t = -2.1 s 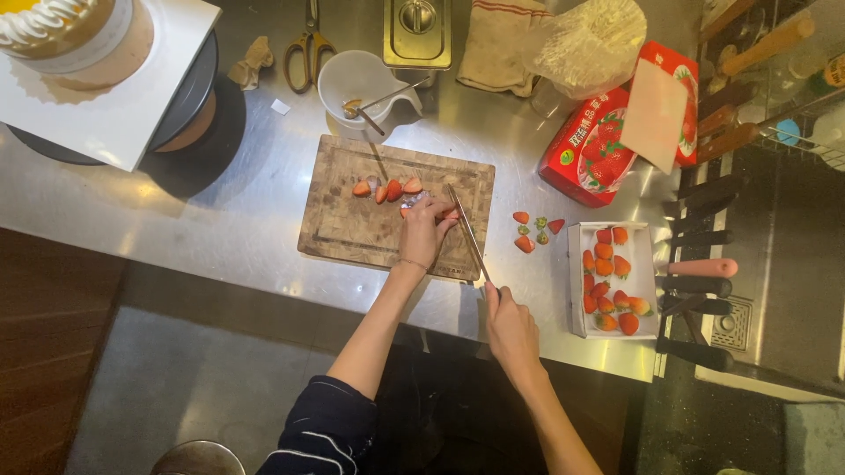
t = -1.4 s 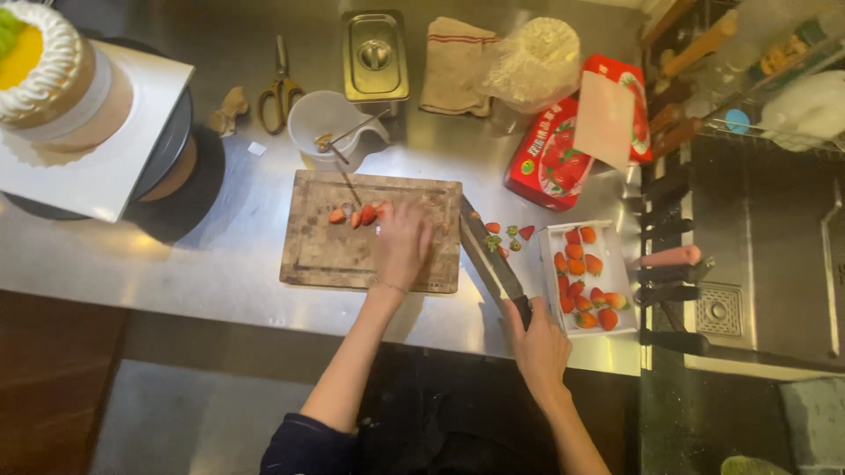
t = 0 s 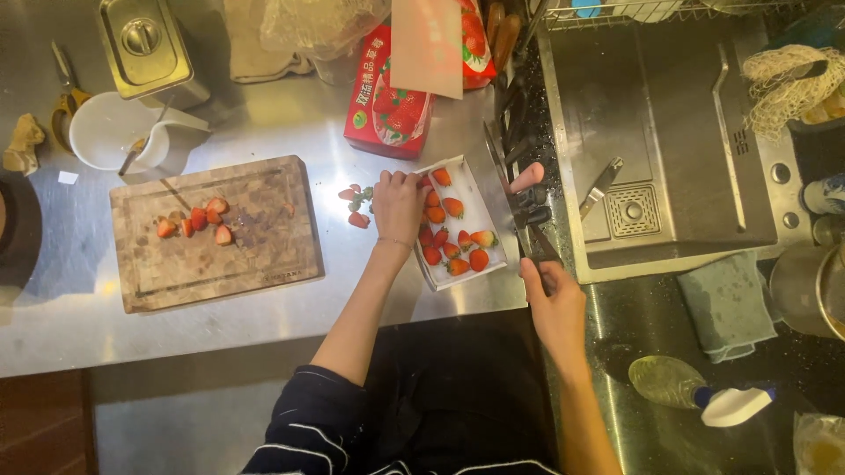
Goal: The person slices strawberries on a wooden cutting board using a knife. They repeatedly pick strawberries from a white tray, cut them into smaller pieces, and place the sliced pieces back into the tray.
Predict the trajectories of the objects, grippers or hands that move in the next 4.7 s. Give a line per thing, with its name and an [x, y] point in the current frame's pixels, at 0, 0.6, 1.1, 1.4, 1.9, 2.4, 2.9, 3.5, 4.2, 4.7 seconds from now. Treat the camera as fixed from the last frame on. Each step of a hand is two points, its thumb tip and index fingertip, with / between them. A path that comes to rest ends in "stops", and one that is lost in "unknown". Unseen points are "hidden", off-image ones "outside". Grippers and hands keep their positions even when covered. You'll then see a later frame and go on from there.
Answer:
kitchen knife with black handle: [512, 211] [491, 217] [500, 220] [473, 215] [334, 237] [294, 242] [288, 252] [260, 221] [296, 256] [286, 253]
red strawberry: [432, 255] [432, 255] [437, 249] [372, 241] [239, 226] [251, 229] [248, 229] [249, 230] [246, 226] [243, 226]
left hand: [429, 188]/[418, 184] [435, 181]/[429, 176] [436, 258]/[441, 250] [442, 248]/[449, 243] [238, 229]/[237, 212] [262, 233]/[251, 219] [262, 237]/[252, 226] [265, 235]/[249, 219] [259, 232]/[241, 220] [251, 232]/[246, 224]
right hand: [526, 262]/[523, 278] [503, 260]/[510, 276] [512, 265]/[513, 280] [490, 265]/[491, 281] [363, 272]/[360, 298] [316, 267]/[326, 295] [312, 284]/[337, 301] [280, 249]/[312, 259] [324, 294]/[346, 303] [303, 282]/[332, 294]

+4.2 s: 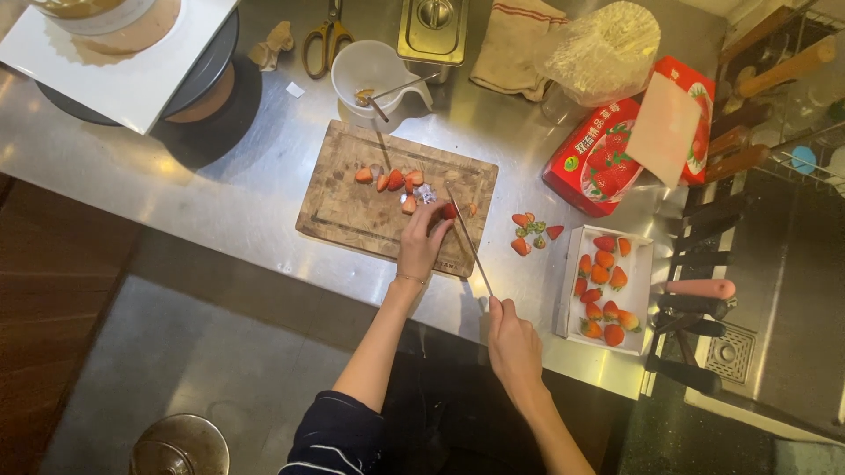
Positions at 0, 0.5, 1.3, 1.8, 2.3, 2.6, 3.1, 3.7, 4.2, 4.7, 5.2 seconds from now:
kitchen knife with black handle: [475, 257] [465, 250] [500, 256] [504, 249] [525, 256] [541, 268] [533, 248] [563, 280] [603, 302] [586, 287] [703, 304]
red strawberry: [449, 211] [448, 210] [450, 204] [449, 202] [451, 188] [453, 181] [453, 181] [453, 181] [517, 217] hidden hidden
left hand: [451, 221]/[446, 204] [447, 218]/[449, 209] [453, 214]/[434, 188] [453, 213]/[437, 190] [469, 195]/[503, 168] [484, 221]/[502, 221] [477, 204]/[459, 180] [446, 221]/[443, 203] [516, 215]/[511, 210] [569, 248]/[573, 243] [598, 248]/[604, 240]
right hand: [493, 304]/[496, 320] [477, 284]/[482, 304] [512, 294]/[516, 316] [518, 287]/[507, 310] [537, 299]/[543, 314] [550, 312]/[577, 312] [542, 293]/[536, 314] [572, 319]/[549, 341] [606, 338]/[591, 357] [584, 313]/[606, 317] [708, 345]/[670, 354]

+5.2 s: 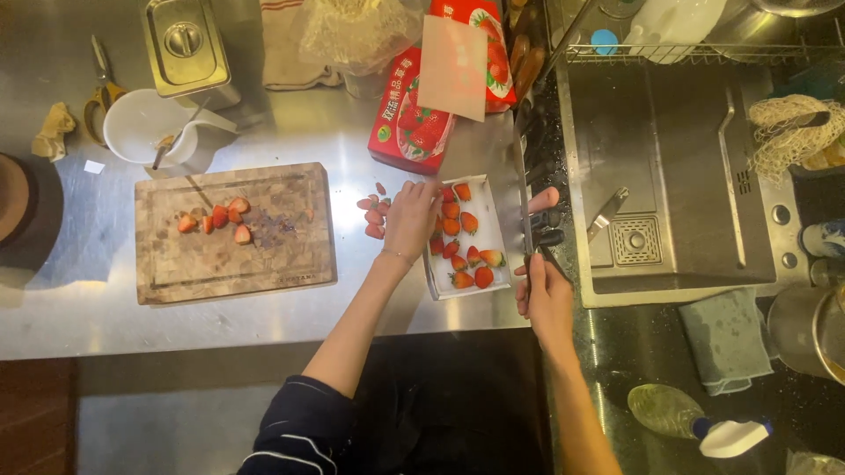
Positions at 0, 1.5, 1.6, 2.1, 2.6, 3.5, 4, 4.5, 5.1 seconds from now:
kitchen knife with black handle: [524, 218] [323, 253] [318, 256] [321, 256] [310, 241] [318, 262] [329, 275] [316, 260] [370, 263]
red strawberry: [436, 244] [295, 234] [294, 233] [296, 230] [289, 232] [274, 225] [273, 230] [260, 236] [260, 236]
left hand: [439, 199]/[441, 190] [300, 241]/[291, 229] [299, 241]/[291, 228] [300, 242]/[299, 229] [292, 239]/[287, 226] [278, 235]/[269, 224] [280, 237]/[265, 227] [239, 247]/[232, 238] [259, 224]/[250, 209]
right hand: [538, 254]/[516, 275] [344, 280]/[357, 308] [339, 284]/[356, 309] [344, 286]/[364, 307] [328, 267]/[350, 287] [346, 298]/[364, 311] [360, 299]/[371, 335] [337, 294]/[367, 292] [388, 310]/[418, 308]

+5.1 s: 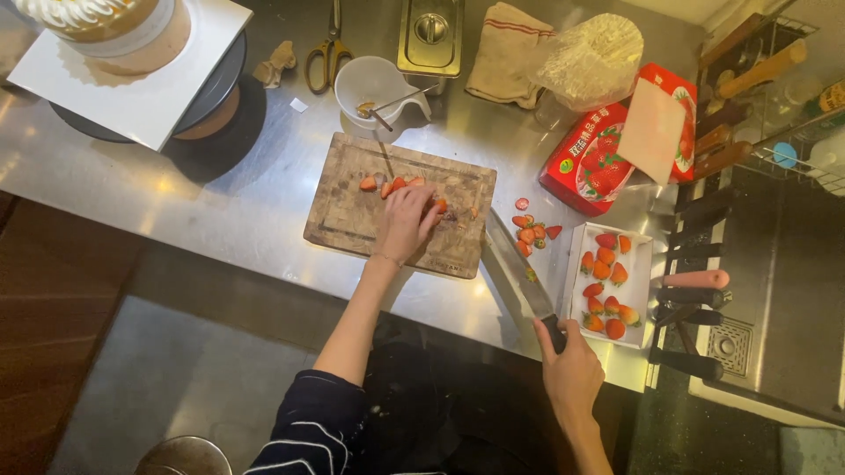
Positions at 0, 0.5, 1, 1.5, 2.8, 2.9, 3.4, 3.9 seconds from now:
kitchen knife with black handle: [526, 277] [524, 269] [529, 264] [548, 269] [540, 281] [559, 278] [669, 312] [512, 262]
red strawberry: [593, 289] [593, 289] [593, 289] [593, 289] [593, 289] [593, 289] [592, 287] [468, 228]
left hand: [438, 206]/[435, 191] [441, 195]/[432, 201] [443, 194]/[437, 193] [450, 209]/[445, 198] [543, 231]/[542, 239] [568, 205]/[571, 191] [593, 294]/[592, 283] [474, 233]/[472, 225]
right hand: [536, 326]/[558, 334] [533, 317]/[550, 326] [539, 311]/[551, 323] [556, 315]/[564, 328] [545, 307]/[564, 311] [562, 312]/[574, 320] [673, 354]/[642, 369] [531, 300]/[524, 322]

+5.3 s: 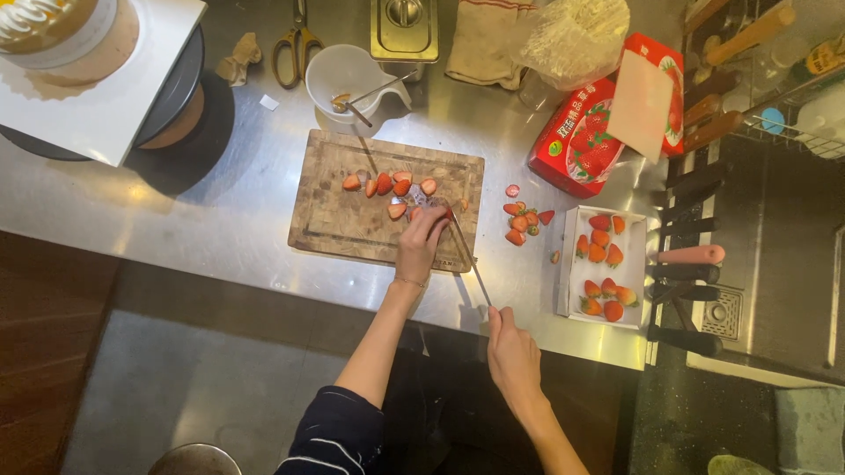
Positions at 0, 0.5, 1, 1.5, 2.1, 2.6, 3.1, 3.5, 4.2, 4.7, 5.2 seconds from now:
kitchen knife with black handle: [474, 268] [465, 259] [491, 269] [499, 279] [557, 264] [576, 270] [593, 256] [706, 267] [663, 286] [508, 275] [490, 270]
red strawberry: [591, 288] [591, 288] [591, 288] [591, 288] [591, 288] [591, 288] [591, 288] [591, 288] [590, 263] [467, 236] [466, 235]
left hand: [446, 222]/[447, 211] [447, 224]/[447, 211] [435, 233]/[432, 219] [438, 244]/[467, 223] [427, 221]/[431, 208] [447, 218]/[442, 205] [596, 253]/[600, 239] [552, 223]/[553, 212] [590, 272]/[596, 256] [474, 242]/[470, 231] [471, 240]/[473, 229]
right hand: [492, 313]/[495, 328] [475, 300]/[481, 315] [515, 313]/[514, 329] [514, 321]/[544, 322] [567, 310]/[574, 316] [585, 314]/[594, 320] [599, 290]/[623, 288] [706, 316]/[716, 324] [676, 319]/[647, 337] [529, 315]/[528, 328] [497, 306]/[504, 315]

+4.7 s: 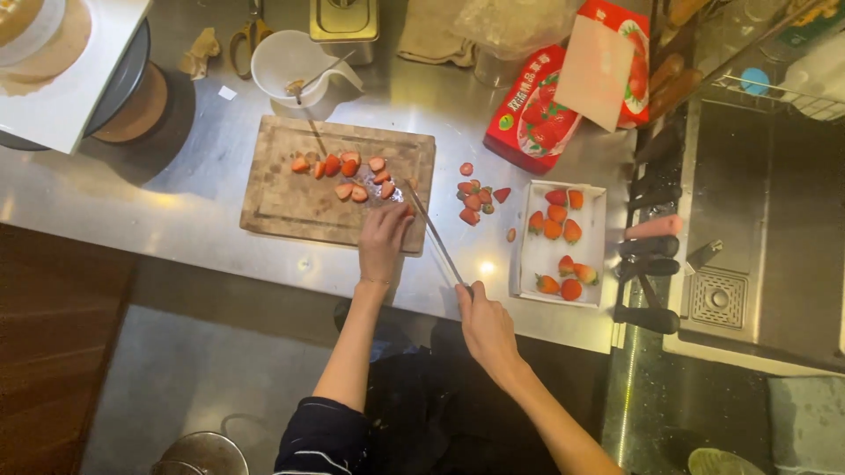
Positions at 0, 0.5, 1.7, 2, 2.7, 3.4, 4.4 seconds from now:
kitchen knife with black handle: [442, 248] [427, 244] [427, 254] [415, 236] [436, 246] [506, 262] [592, 244]
red strawberry: [404, 211] [405, 211] [398, 196] [394, 196] [380, 201] hidden hidden
red strawberry: [556, 197] [556, 197] [556, 197] [556, 197] [556, 197] [556, 197] [513, 190]
left hand: [412, 217]/[407, 205] [412, 216]/[412, 204] [397, 205]/[397, 192] [396, 205]/[396, 190] [370, 212]/[369, 203] [474, 203]/[482, 191] [518, 197]/[516, 189]
right hand: [459, 288]/[467, 303] [428, 279]/[445, 291] [437, 301]/[449, 315] [422, 272]/[429, 289] [451, 286]/[471, 289] [517, 314]/[545, 321] [597, 297]/[578, 311]

